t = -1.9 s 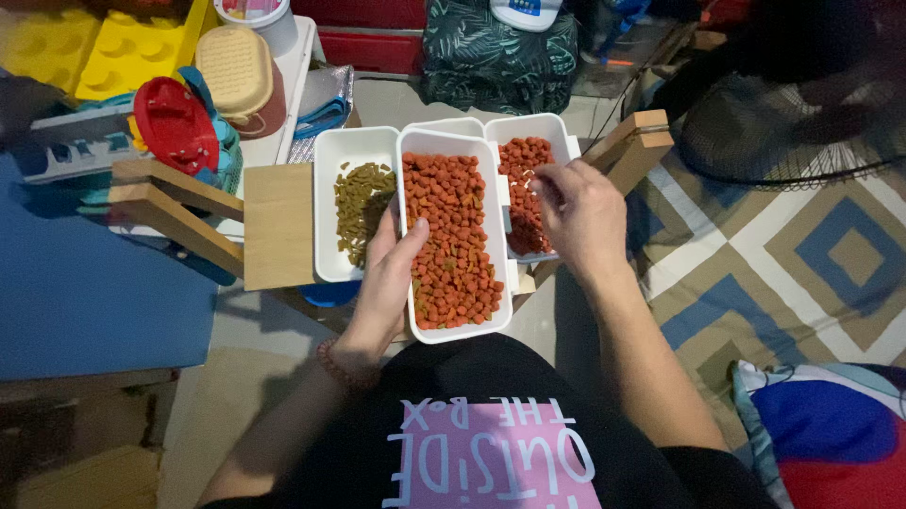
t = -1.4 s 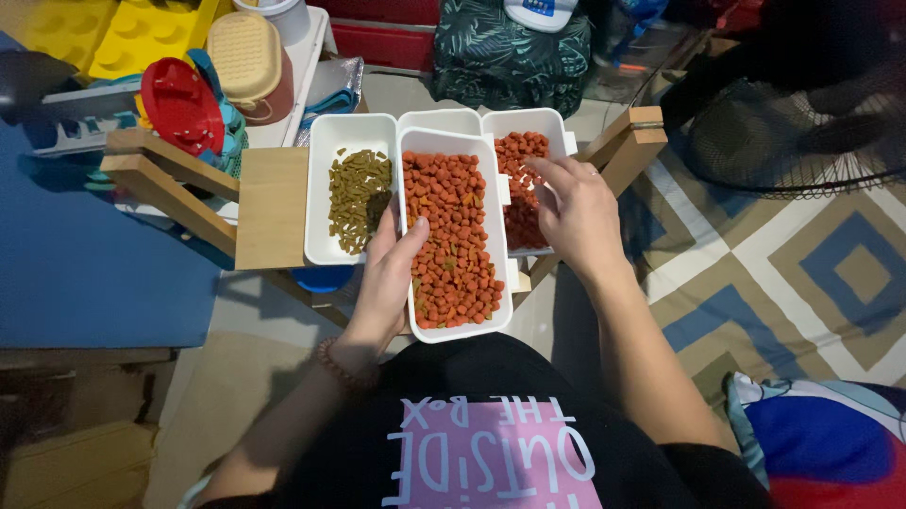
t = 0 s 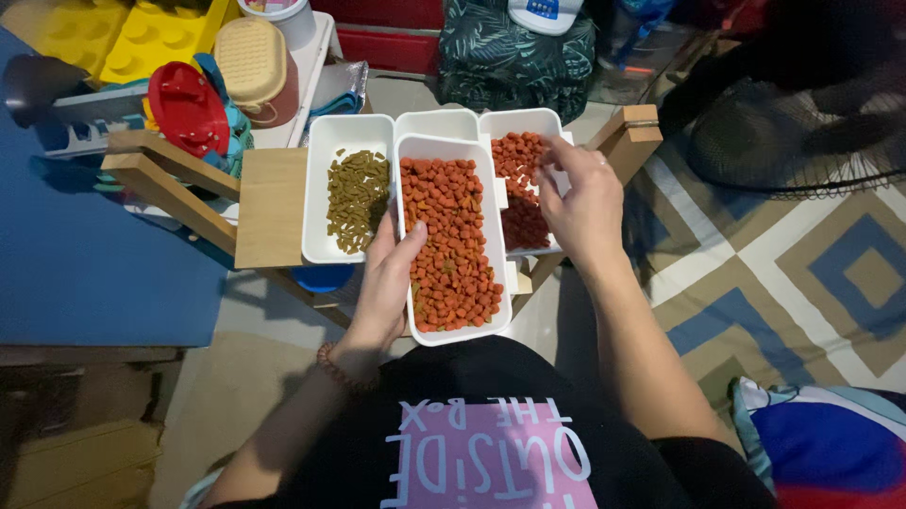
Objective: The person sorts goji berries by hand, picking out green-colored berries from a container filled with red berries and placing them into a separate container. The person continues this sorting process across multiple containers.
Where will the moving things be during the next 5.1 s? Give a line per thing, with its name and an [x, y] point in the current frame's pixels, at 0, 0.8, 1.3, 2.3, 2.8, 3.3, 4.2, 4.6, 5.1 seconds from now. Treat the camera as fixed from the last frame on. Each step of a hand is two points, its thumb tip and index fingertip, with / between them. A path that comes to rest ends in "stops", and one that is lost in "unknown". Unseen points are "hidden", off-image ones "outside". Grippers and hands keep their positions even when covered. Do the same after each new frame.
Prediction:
white container of mixed red and green berries: [452, 239] [459, 240] [453, 245] [446, 238] [297, 220] [247, 219] [410, 217] [434, 217] [435, 221]
left hand: [422, 228]/[425, 193] [431, 224]/[431, 187] [423, 232]/[424, 196] [416, 223]/[417, 188] [255, 210]/[266, 185] [200, 208]/[215, 179] [378, 203]/[376, 162] [404, 202]/[406, 164] [404, 208]/[404, 169]
right hand: [541, 172]/[542, 142] [482, 210]/[482, 195] [478, 214]/[482, 207] [487, 196]/[483, 203] [473, 172]/[471, 170] [392, 174]/[397, 180] [421, 203]/[425, 180] [441, 213]/[443, 184] [449, 205]/[444, 188]

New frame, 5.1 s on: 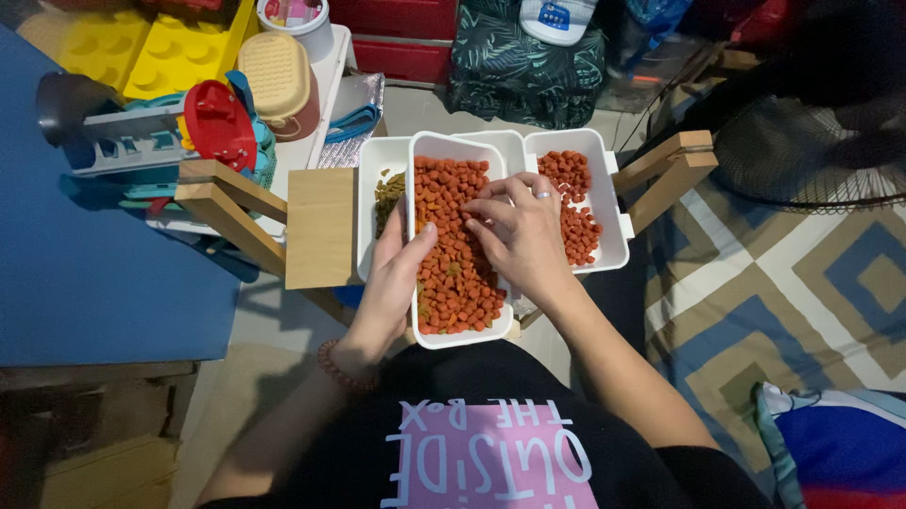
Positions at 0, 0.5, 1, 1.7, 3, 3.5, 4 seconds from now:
white container of mixed red and green berries: [459, 240] [411, 243] [359, 253] [343, 252] [395, 252] [420, 253] [422, 256]
left hand: [429, 228]/[427, 189] [378, 230]/[380, 194] [324, 243]/[334, 217] [305, 241]/[319, 217] [359, 240]/[373, 221] [385, 240]/[398, 214] [390, 241]/[399, 215]
right hand: [472, 225]/[468, 207] [442, 232]/[441, 216] [370, 259]/[369, 243] [396, 220]/[393, 201] [420, 244]/[416, 224] [452, 240]/[442, 222] [439, 241]/[435, 215]

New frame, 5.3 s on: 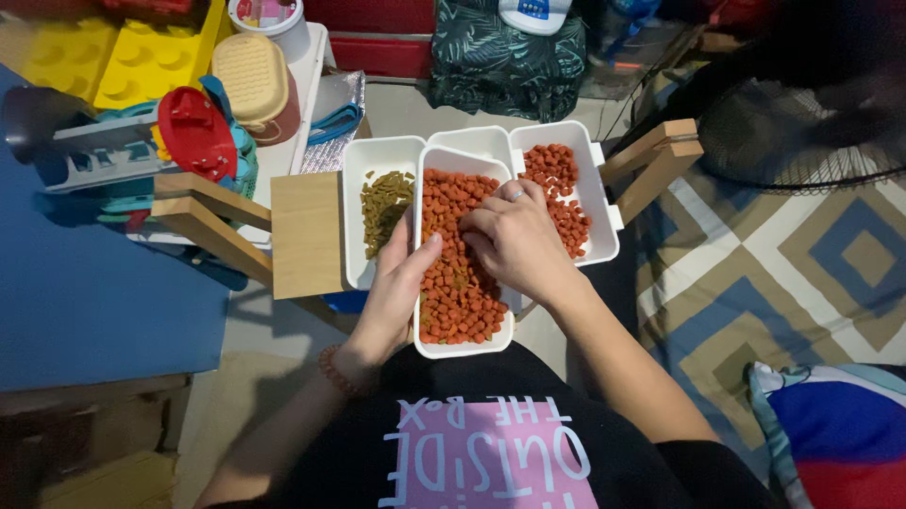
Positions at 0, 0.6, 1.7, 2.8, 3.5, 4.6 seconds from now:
right hand: [468, 242]/[465, 228] [455, 257]/[456, 237] [490, 218]/[480, 207] [522, 185]/[522, 168] [460, 232]/[464, 221] [473, 219]/[474, 194]

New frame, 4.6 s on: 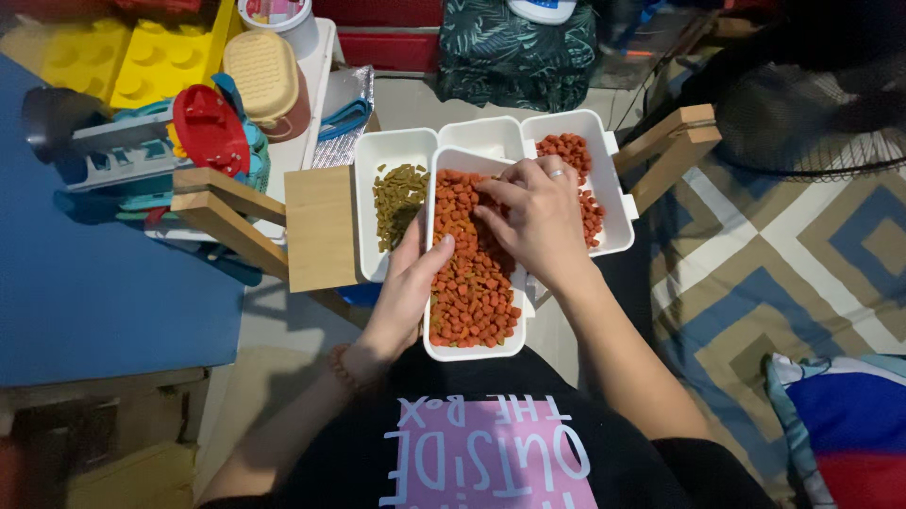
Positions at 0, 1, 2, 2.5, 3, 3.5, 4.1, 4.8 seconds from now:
left hand: [448, 238]/[450, 199] [437, 247]/[439, 206] [446, 237]/[448, 199] [459, 236]/[460, 197] [465, 244]/[459, 200] [458, 243]/[455, 199] stops
right hand: [481, 212]/[482, 186] [482, 208]/[485, 195] [554, 172]/[555, 162] [561, 191]/[563, 174] [511, 213]/[517, 198] [511, 211]/[519, 200] [576, 180]/[575, 168] [494, 205]/[498, 192]

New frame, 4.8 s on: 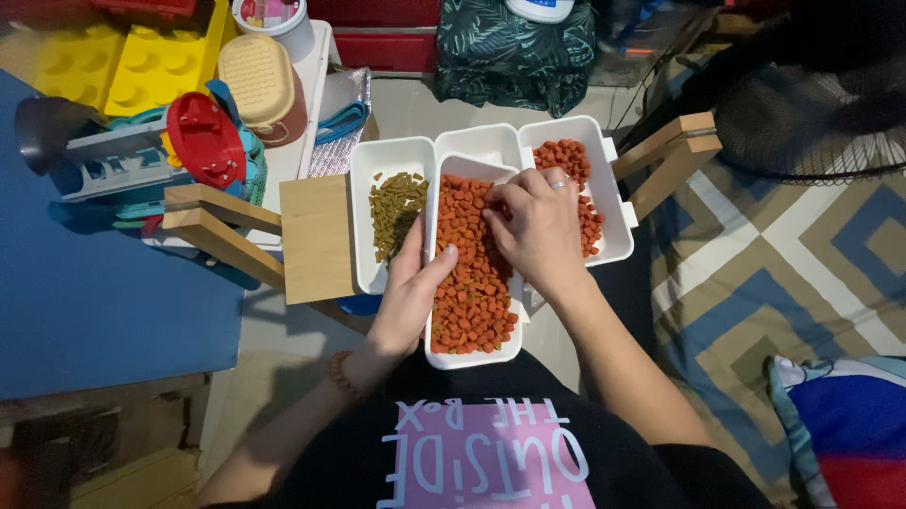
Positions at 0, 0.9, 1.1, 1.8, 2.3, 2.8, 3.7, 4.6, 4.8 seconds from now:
white container of mixed red and green berries: [473, 262] [474, 262] [475, 263] [476, 264] [480, 265] [482, 268] [485, 272] [439, 257] [459, 263]
left hand: [452, 251]/[448, 204] [450, 249]/[445, 203] [453, 250]/[449, 205] [453, 252]/[448, 205] [455, 255]/[451, 210] [457, 256]/[453, 211] [457, 261]/[455, 222] [405, 252]/[404, 219] [430, 255]/[426, 217]
right hand: [488, 215]/[492, 201] [604, 167]/[605, 156] [592, 177]/[593, 160] [582, 186]/[581, 169] [488, 218]/[492, 200] [481, 220]/[487, 208] [584, 193]/[579, 170] [594, 210]/[592, 199] [581, 211]/[580, 199]

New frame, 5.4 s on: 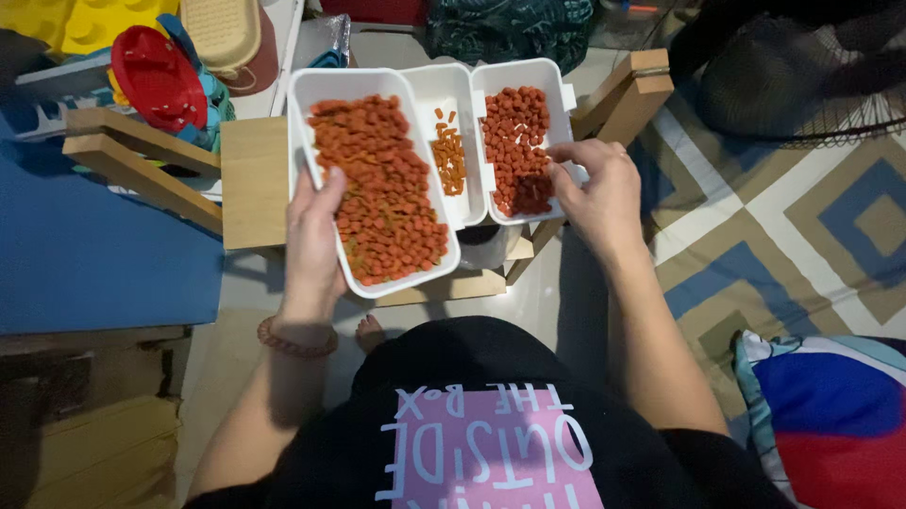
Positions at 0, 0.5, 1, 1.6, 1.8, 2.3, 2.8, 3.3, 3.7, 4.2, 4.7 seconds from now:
white container of mixed red and green berries: [375, 184] [386, 197] [382, 197] [396, 191] [406, 186] [410, 179] [407, 174] [412, 171] [409, 178] [403, 180] [399, 183]
left hand: [335, 171]/[341, 139] [347, 184]/[356, 155] [350, 183]/[349, 142] [367, 176]/[372, 137] [376, 169]/[383, 133] [380, 161]/[385, 126] [375, 158]/[382, 123] [383, 156]/[388, 121] [380, 162]/[378, 121] [371, 163]/[375, 124] [367, 167]/[375, 131]
right hand: [556, 170]/[556, 156] [509, 175]/[507, 159] [417, 190]/[424, 178] [507, 156]/[511, 141] [461, 194]/[459, 173] [451, 173]/[456, 168] [560, 134]/[565, 126] [464, 170]/[466, 150] [446, 179]/[443, 159] [445, 166]/[446, 161] [509, 141]/[509, 139]

